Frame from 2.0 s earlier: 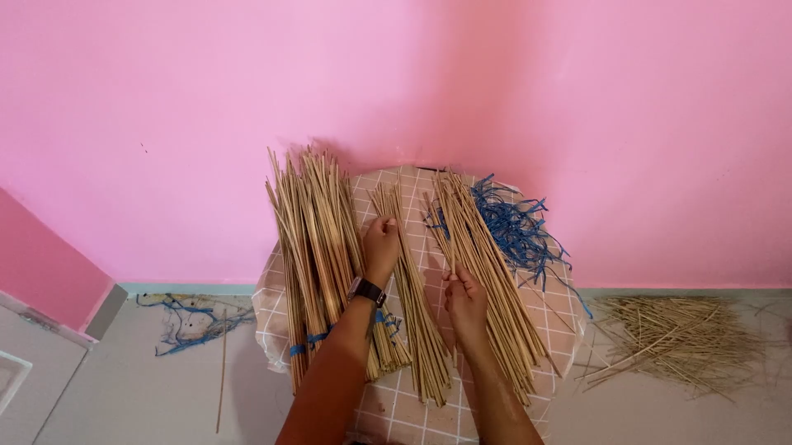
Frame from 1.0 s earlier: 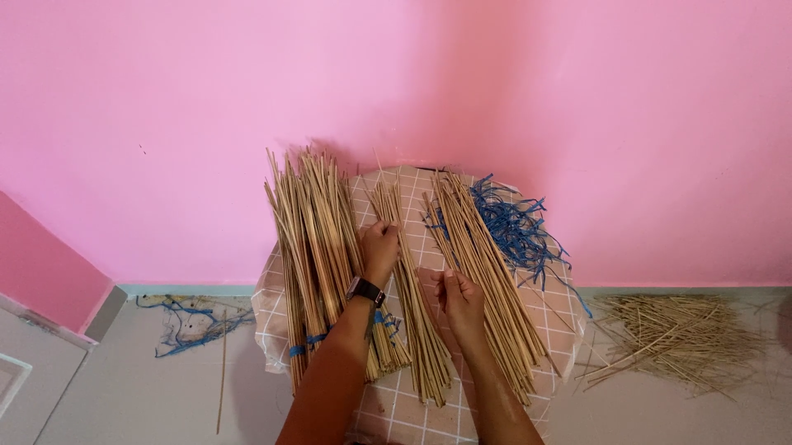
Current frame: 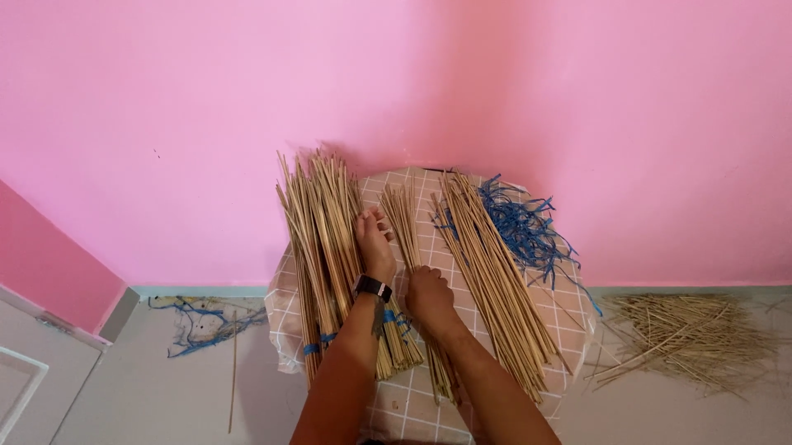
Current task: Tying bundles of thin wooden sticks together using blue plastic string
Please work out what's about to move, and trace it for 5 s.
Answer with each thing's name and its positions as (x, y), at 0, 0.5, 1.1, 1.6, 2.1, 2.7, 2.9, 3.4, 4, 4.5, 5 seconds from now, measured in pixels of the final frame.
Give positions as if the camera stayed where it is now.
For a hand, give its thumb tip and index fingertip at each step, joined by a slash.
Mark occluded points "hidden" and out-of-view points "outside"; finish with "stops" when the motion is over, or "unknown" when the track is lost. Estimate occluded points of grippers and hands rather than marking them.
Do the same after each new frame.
bundle of thin wooden sticks: (418, 290) (410, 269) (462, 182) (495, 171) (488, 196) (500, 204) (488, 203) (483, 199) (502, 206) (499, 222) (554, 203)
left hand: (365, 212)/(379, 207) (358, 216)/(374, 210) (356, 193)/(378, 190) (496, 231)/(490, 167) (511, 240)/(511, 224) (526, 248)/(517, 248) (499, 265)/(492, 264) (519, 253)/(500, 256) (528, 286)/(493, 292) (524, 294)/(500, 295) (399, 292)/(421, 238)
right hand: (411, 292)/(425, 281) (407, 290)/(411, 289) (446, 224)/(445, 217) (437, 272)/(443, 250) (421, 308)/(426, 295) (427, 344)/(424, 298) (432, 338)/(435, 321) (427, 308)/(437, 309) (427, 332)/(442, 336) (429, 317)/(437, 323) (446, 313)/(448, 317)

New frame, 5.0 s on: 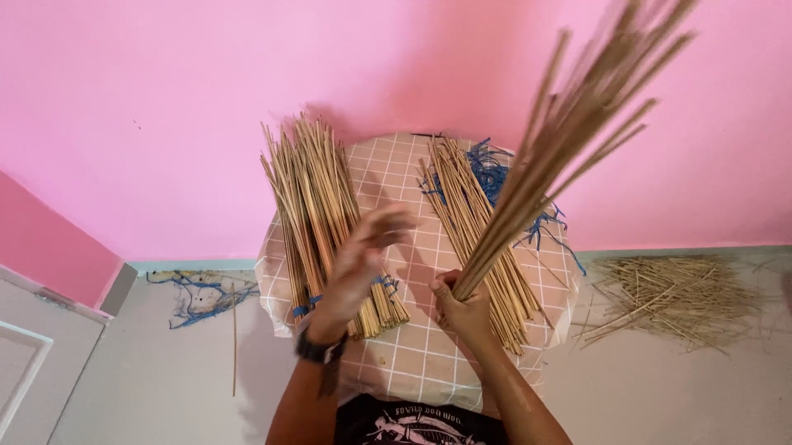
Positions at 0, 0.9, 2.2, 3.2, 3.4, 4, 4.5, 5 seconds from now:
bundle of thin wooden sticks: (538, 167) (533, 187) (609, 309) (461, 375) (468, 377) (484, 308) (489, 311) (447, 342)
blue plastic string: hidden hidden hidden hidden (430, 194) (430, 184) (430, 193) (422, 244)
left hand: (380, 255)/(404, 204) (373, 330)/(382, 328) (428, 291)/(426, 285) (423, 303)/(415, 312) (426, 270)/(415, 283) (418, 194)/(422, 181) (413, 191)/(413, 199) (388, 263)/(392, 261)
right hand: (433, 281)/(436, 285) (435, 287)/(434, 305) (451, 282)/(429, 269) (441, 360)/(429, 338) (443, 325)/(438, 304) (468, 276)/(460, 282) (472, 283)/(470, 295) (419, 287)/(407, 258)

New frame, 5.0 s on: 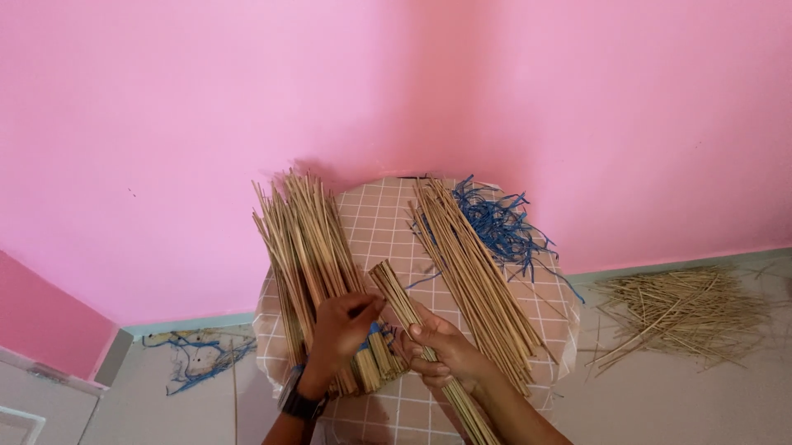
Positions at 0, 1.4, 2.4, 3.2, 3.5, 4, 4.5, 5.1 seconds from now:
bundle of thin wooden sticks: (448, 381) (474, 401) outside (469, 418) (471, 423) (450, 418) (445, 415) (436, 426)
blue plastic string: (411, 284) (414, 323) (411, 370) (427, 334) (425, 339) (409, 339) (403, 337) (383, 352)
left hand: (380, 304)/(385, 302) (355, 383)/(357, 390) (408, 292)/(408, 295) (406, 321)/(411, 327) (416, 344)/(424, 347) (402, 347)/(391, 371) (396, 346)/(400, 357) (382, 357)/(383, 367)
right hand: (413, 327)/(400, 297) (437, 338)/(425, 301) (437, 424)/(402, 379) (443, 368)/(432, 326) (442, 368)/(425, 334) (416, 332)/(408, 343) (418, 318)/(415, 320) (395, 354)/(392, 366)

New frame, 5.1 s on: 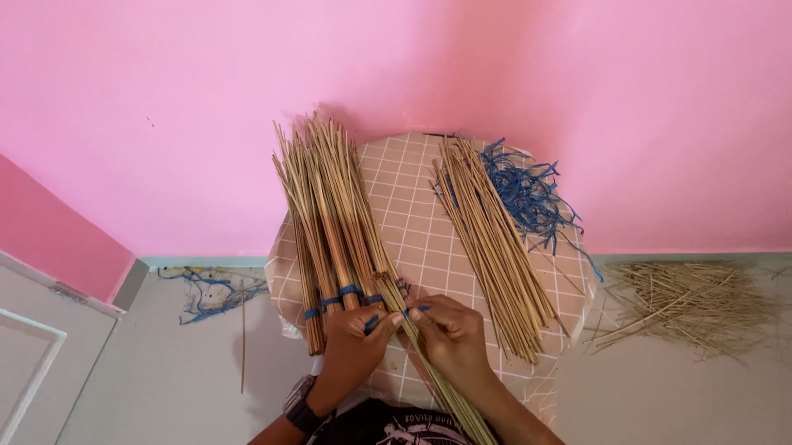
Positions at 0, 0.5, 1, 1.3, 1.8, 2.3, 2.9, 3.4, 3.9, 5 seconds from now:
bundle of thin wooden sticks: (448, 389) (468, 398) (449, 425) (458, 420) (480, 402) (490, 390) (475, 415) (463, 392) (462, 393) (445, 385)
blue plastic string: (403, 314) (393, 313) (394, 368) (416, 361) (443, 329) (455, 311) (431, 330) (422, 323) hidden (403, 309)
left hand: (398, 318)/(398, 328) (403, 315)/(379, 338) (396, 364)/(404, 355) (396, 343)/(415, 344) (424, 329)/(421, 338) (432, 337)/(426, 342) (426, 327)/(429, 316) (433, 309)/(437, 301) (430, 306)/(430, 307) (407, 289)/(401, 282)
right hand: (412, 316)/(408, 328) (405, 336)/(392, 318) (400, 381)/(392, 396) (422, 375)/(410, 388) (448, 341)/(435, 352) (460, 321)/(446, 330) (430, 341)/(433, 372) (431, 320)/(422, 316) (435, 303)/(429, 311) (398, 310)/(401, 304)

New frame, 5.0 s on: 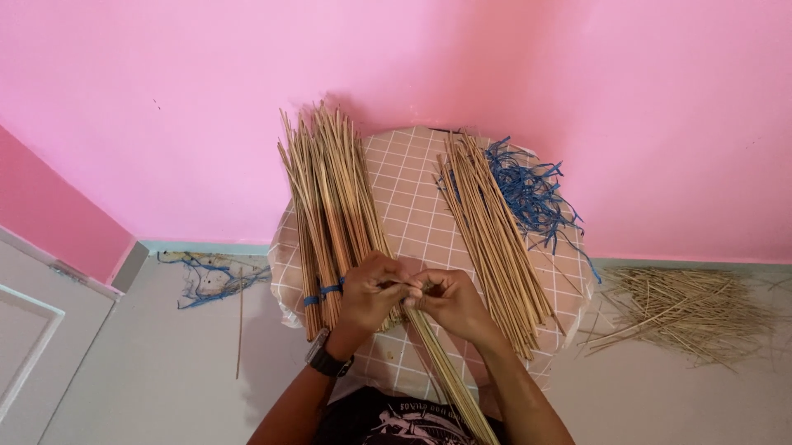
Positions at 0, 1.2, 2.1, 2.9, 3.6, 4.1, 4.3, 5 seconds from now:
blue plastic string: (410, 300) (406, 310) (414, 296) (416, 297) (419, 299) (429, 300) (428, 306) (427, 308)
left hand: (415, 280)/(410, 273) (400, 303)/(402, 307) (412, 295)/(413, 296) (395, 305)/(406, 299) (414, 304)/(412, 310) (419, 307)/(421, 304) (419, 307)/(421, 301) (421, 311)/(420, 310)
right hand: (405, 301)/(408, 295) (422, 315)/(408, 304) (414, 302)/(416, 294) (428, 294)/(427, 292) (429, 296)/(429, 301) (443, 292)/(440, 295) (438, 300)/(439, 295) (436, 305)/(425, 310)

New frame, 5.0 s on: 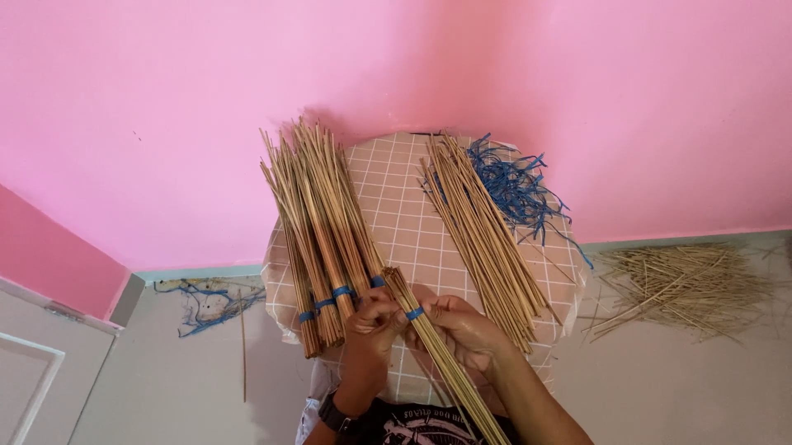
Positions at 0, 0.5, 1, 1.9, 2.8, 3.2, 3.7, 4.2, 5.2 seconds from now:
bundle of thin wooden sticks: (455, 377) (474, 376) (477, 378) (480, 385) (536, 367) (635, 361) (616, 357) (575, 347) (459, 345)
blue plastic string: (415, 314) (439, 306) (441, 306) (438, 311) (510, 275) (653, 279) (623, 281) (569, 262) (417, 265)
blue plastic string: hidden hidden hidden hidden hidden hidden (500, 195) (429, 138) (417, 323)
left hand: (408, 318)/(407, 318) (428, 308)/(425, 307) (442, 315)/(443, 294) (431, 316)/(437, 310) (474, 259)/(470, 258) (499, 202)/(513, 204) (492, 192)/(497, 199) (425, 140)/(431, 140) (404, 267)/(417, 262)
right hand: (423, 310)/(414, 316) (449, 298)/(431, 306) (449, 307)/(427, 301) (449, 317)/(434, 298) (523, 285)/(511, 281) (666, 289)/(659, 271) (639, 291)/(624, 276) (582, 269)/(567, 258) (427, 265)/(419, 263)

